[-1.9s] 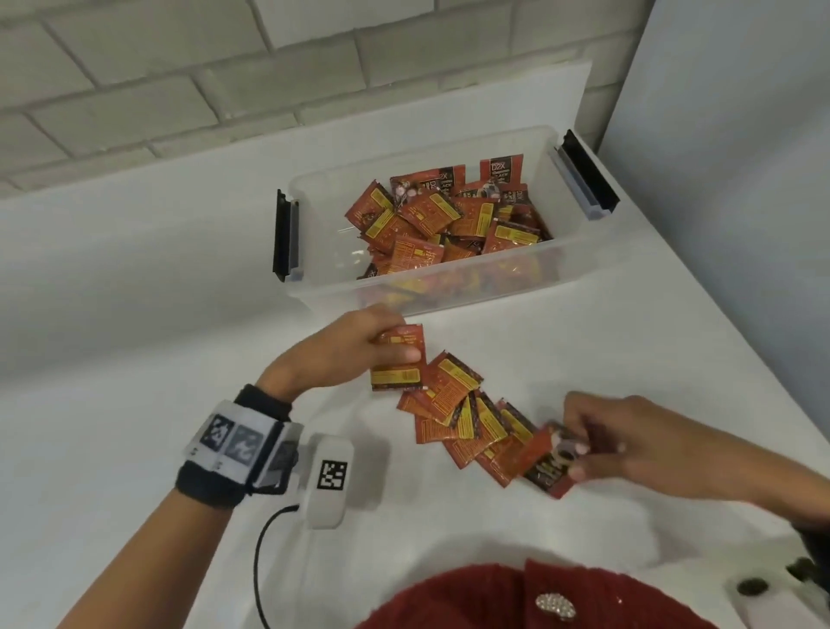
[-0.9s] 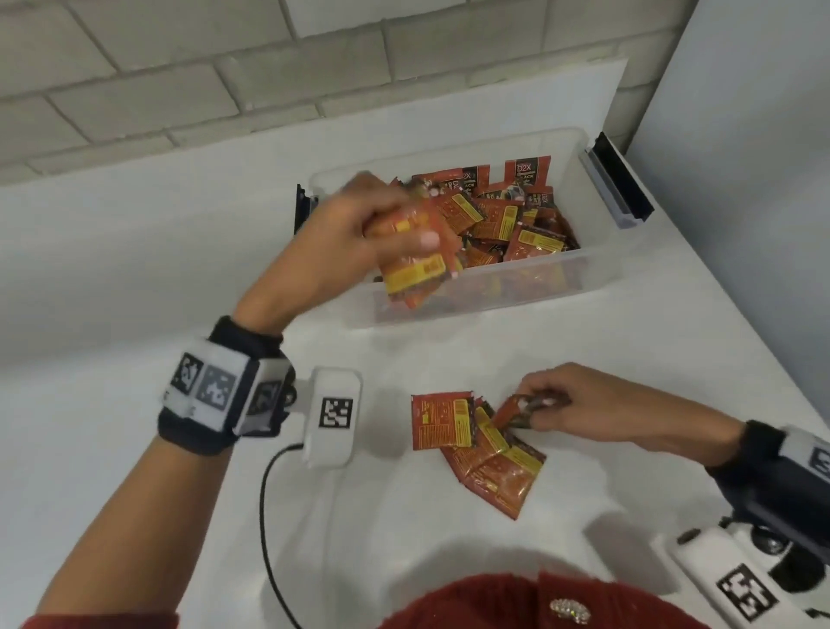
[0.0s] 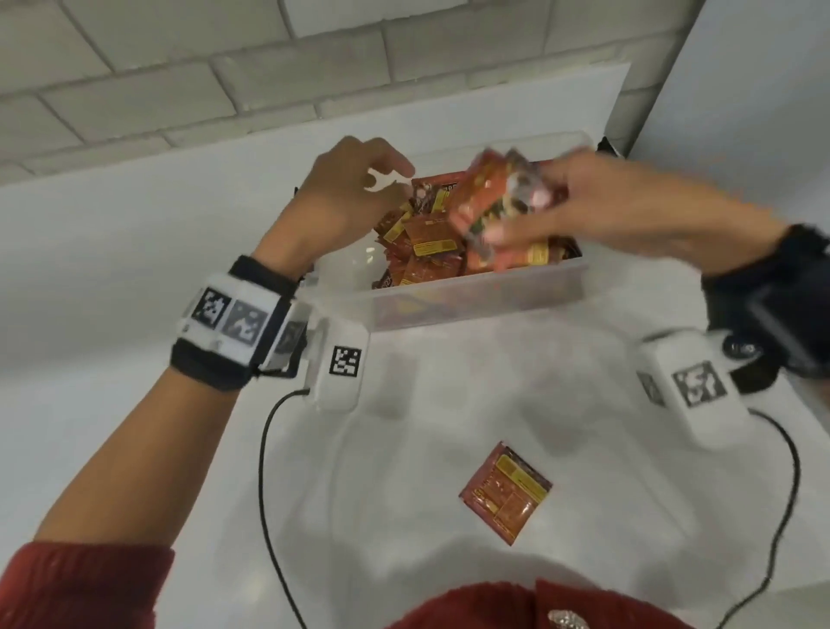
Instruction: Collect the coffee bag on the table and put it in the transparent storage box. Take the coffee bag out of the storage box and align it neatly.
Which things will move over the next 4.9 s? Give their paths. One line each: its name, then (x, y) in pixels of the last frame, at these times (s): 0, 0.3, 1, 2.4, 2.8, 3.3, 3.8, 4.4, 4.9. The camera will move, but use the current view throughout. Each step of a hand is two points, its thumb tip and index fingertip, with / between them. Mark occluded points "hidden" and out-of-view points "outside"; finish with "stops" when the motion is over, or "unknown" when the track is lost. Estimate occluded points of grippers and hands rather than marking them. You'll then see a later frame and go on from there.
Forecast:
transparent storage box with black latches: (454, 237) (454, 237) (481, 273) (547, 374) (555, 378) stops
orange coffee sachet: (506, 492) (506, 492) (582, 386) hidden hidden hidden hidden hidden hidden
pile of orange coffee sachets: (460, 246) (460, 246) (460, 246) (460, 246) (498, 386) (491, 388) (477, 386) (458, 388) (460, 389)
left hand: (411, 176)/(413, 164) (331, 232)/(298, 193) (366, 334)/(340, 247) (389, 316)/(380, 259) (392, 316)/(383, 259) (392, 316)/(384, 261) (394, 315)/(384, 262) (394, 324)/(383, 267) (392, 328)/(379, 270)
right hand: (488, 241)/(483, 228) (505, 259)/(525, 195) (560, 457)/(552, 381) (617, 285)/(622, 290) (492, 287)/(477, 317) (496, 327)/(511, 322) (488, 288)/(468, 311) (452, 363)/(436, 382) (460, 276)/(452, 298)

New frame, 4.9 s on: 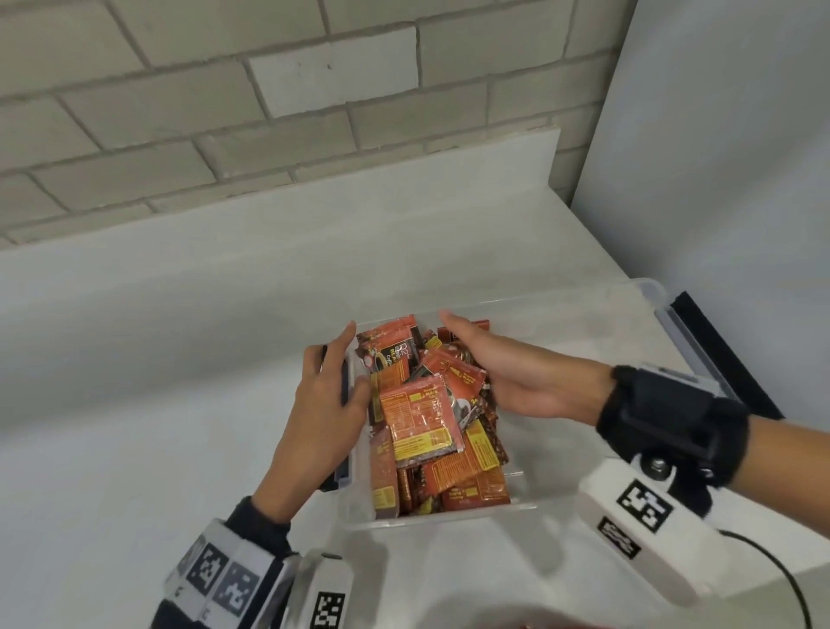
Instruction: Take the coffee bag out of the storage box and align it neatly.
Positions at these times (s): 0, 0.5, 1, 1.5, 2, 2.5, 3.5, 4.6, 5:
pile of orange coffee sachets: (431, 418) (430, 424) (430, 428) (434, 437) (462, 430) stops
stack of orange coffee sachets: hidden hidden hidden (436, 393) (492, 322) (589, 343) (583, 316) stops
left hand: (367, 366)/(352, 314) (367, 367)/(353, 315) (385, 442)/(402, 346) (396, 411)/(407, 372) (453, 300)/(449, 301) (586, 311)/(567, 302) (576, 292)/(591, 292) (570, 275)/(582, 293) (572, 280)/(577, 295)
right hand: (422, 314)/(420, 335) (440, 377)/(406, 419) (423, 409)/(441, 344) (427, 405)/(433, 372) (517, 332)/(491, 302) (618, 309)/(592, 300) (608, 332)/(602, 300) (610, 327)/(605, 299) (625, 323)/(603, 301)

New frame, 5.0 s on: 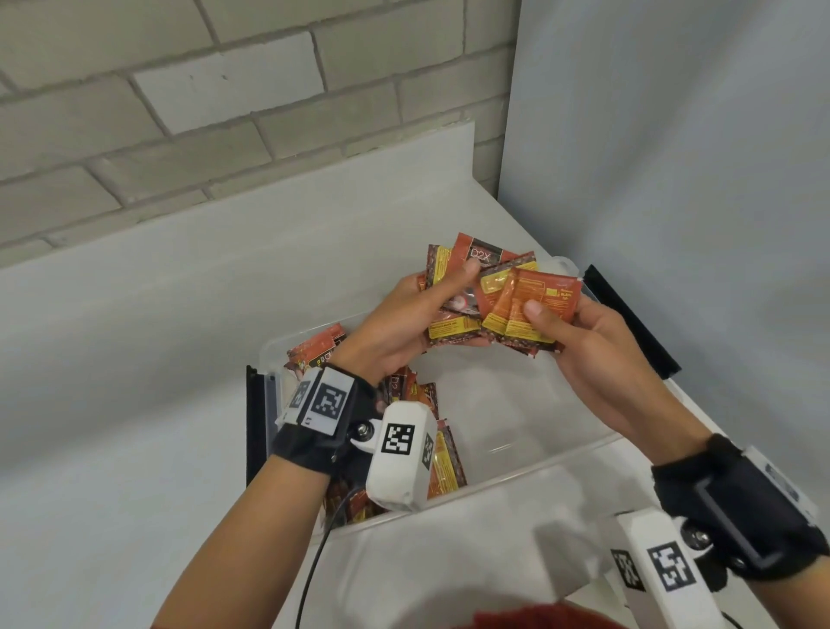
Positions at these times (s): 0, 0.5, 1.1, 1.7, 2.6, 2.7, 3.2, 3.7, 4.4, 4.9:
stack of orange coffee sachets: (501, 298) (512, 303) (507, 310) (522, 315) (555, 312) (549, 303) (554, 326) (569, 338) (652, 299) (686, 299)
orange coffee sachet: hidden hidden hidden hidden hidden hidden hidden hidden (620, 292) (629, 275)
left hand: (480, 268)/(492, 282) (475, 258)/(502, 286) (492, 293)/(498, 276) (490, 309)/(515, 294) (555, 363)/(585, 238) (560, 360)/(578, 229) (568, 363)/(584, 292) (583, 372)/(619, 307) (620, 309)/(629, 231) (600, 271)/(622, 254)
right hand: (533, 303)/(515, 284) (538, 294)/(523, 277) (517, 313)/(492, 303) (521, 311)/(499, 288) (513, 323)/(524, 298) (524, 324)/(520, 302) (554, 315)/(512, 313) (557, 318)/(538, 303) (632, 295)/(605, 275) (758, 238)/(612, 279)

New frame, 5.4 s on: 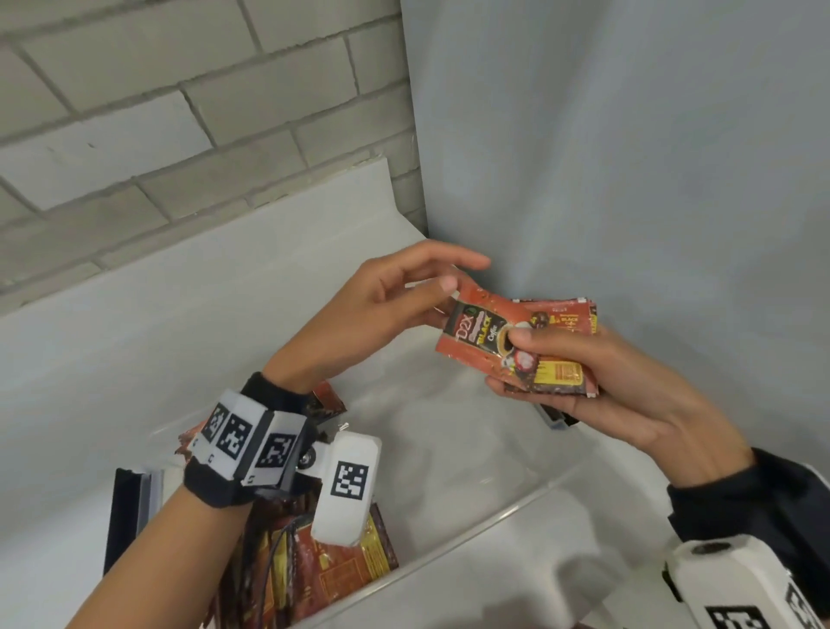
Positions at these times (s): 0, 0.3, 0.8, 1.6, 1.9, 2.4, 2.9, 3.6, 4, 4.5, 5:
stack of orange coffee sachets: (555, 348) (546, 345) (550, 331) (550, 334) (552, 334) (543, 337) (524, 342) (518, 360) (523, 352) (557, 334) (554, 334)
orange coffee sachet: (488, 333) (484, 335) (433, 369) (436, 363) (435, 365) (439, 359) (424, 368) (424, 368) (424, 368) (424, 368) hidden
orange coffee sachet: hidden hidden hidden hidden hidden hidden (481, 348) (456, 341) (470, 339) (446, 344) (441, 359)
left hand: (460, 281)/(482, 269) (454, 328)/(472, 303) (418, 350)/(441, 353) (418, 342)/(443, 345) (422, 338)/(441, 339) (431, 332)/(441, 339) (474, 318)/(476, 302) (440, 325)/(454, 325) (440, 313)/(464, 303) (422, 344)/(439, 338) (425, 359)/(449, 359)
right hand: (514, 342)/(497, 329) (494, 358)/(474, 314) (535, 297)/(511, 276) (537, 297)/(510, 280) (538, 298)/(511, 280) (535, 314)/(500, 290) (487, 325)/(461, 309) (487, 329)/(461, 325) (483, 342)/(464, 318) (560, 282)/(529, 279) (549, 289)/(548, 260)

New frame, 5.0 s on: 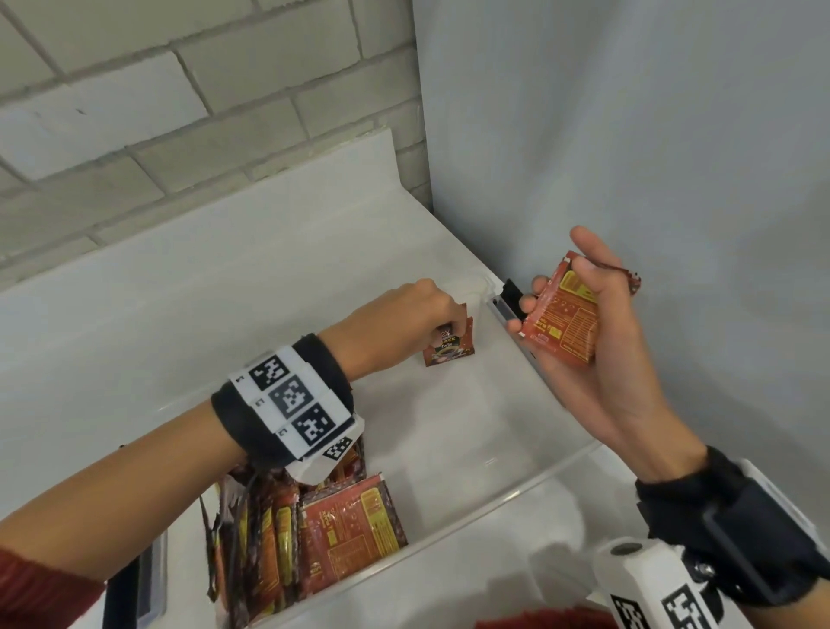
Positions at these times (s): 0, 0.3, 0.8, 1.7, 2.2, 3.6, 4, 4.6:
stack of orange coffee sachets: (571, 309) (571, 309) (566, 312) (569, 311) (551, 322) (575, 310) (575, 310) (562, 313)
orange coffee sachet: (449, 337) (450, 337) (450, 344) (450, 354) (450, 354) hidden hidden hidden
orange coffee sachet: hidden hidden hidden (521, 300) (497, 317) (449, 332) (448, 336) (451, 339)
left hand: (433, 337)/(457, 337) (435, 329)/(459, 333) (437, 326)/(444, 329) (476, 319)/(488, 279) (451, 311)/(475, 305) (445, 338)/(449, 335) (423, 338)/(431, 334) (431, 330)/(444, 328)
right hand: (567, 262)/(566, 231) (568, 261)/(562, 237) (554, 286)/(550, 241) (531, 282)/(521, 245) (521, 289)/(496, 265) (555, 267)/(551, 243) (556, 268)/(552, 245) (553, 282)/(528, 250)

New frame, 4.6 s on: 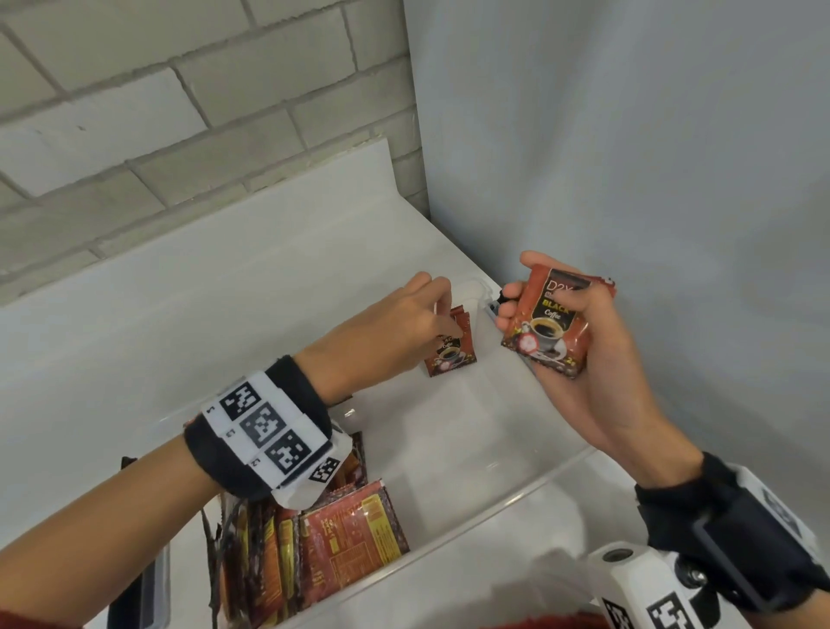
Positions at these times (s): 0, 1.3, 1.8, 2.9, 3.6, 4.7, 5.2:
stack of orange coffee sachets: (558, 318) (576, 311) (576, 310) (551, 319) (528, 342) (573, 314) (572, 314)
orange coffee sachet: (550, 320) (449, 343) (448, 341) (442, 345) (442, 345) hidden hidden
orange coffee sachet: hidden hidden hidden (520, 320) (489, 330) (449, 341) (449, 341)
left hand: (429, 336)/(442, 335) (442, 344)/(459, 339) (424, 341)/(446, 350) (494, 296)/(502, 277) (480, 320)/(487, 316) (440, 348)/(468, 332) (418, 355)/(444, 343)
right hand: (548, 287)/(523, 256) (555, 273)/(546, 249) (562, 273)/(548, 253) (514, 303)/(506, 267) (524, 288)/(470, 300) (531, 275)/(534, 256) (542, 279)/(532, 258)

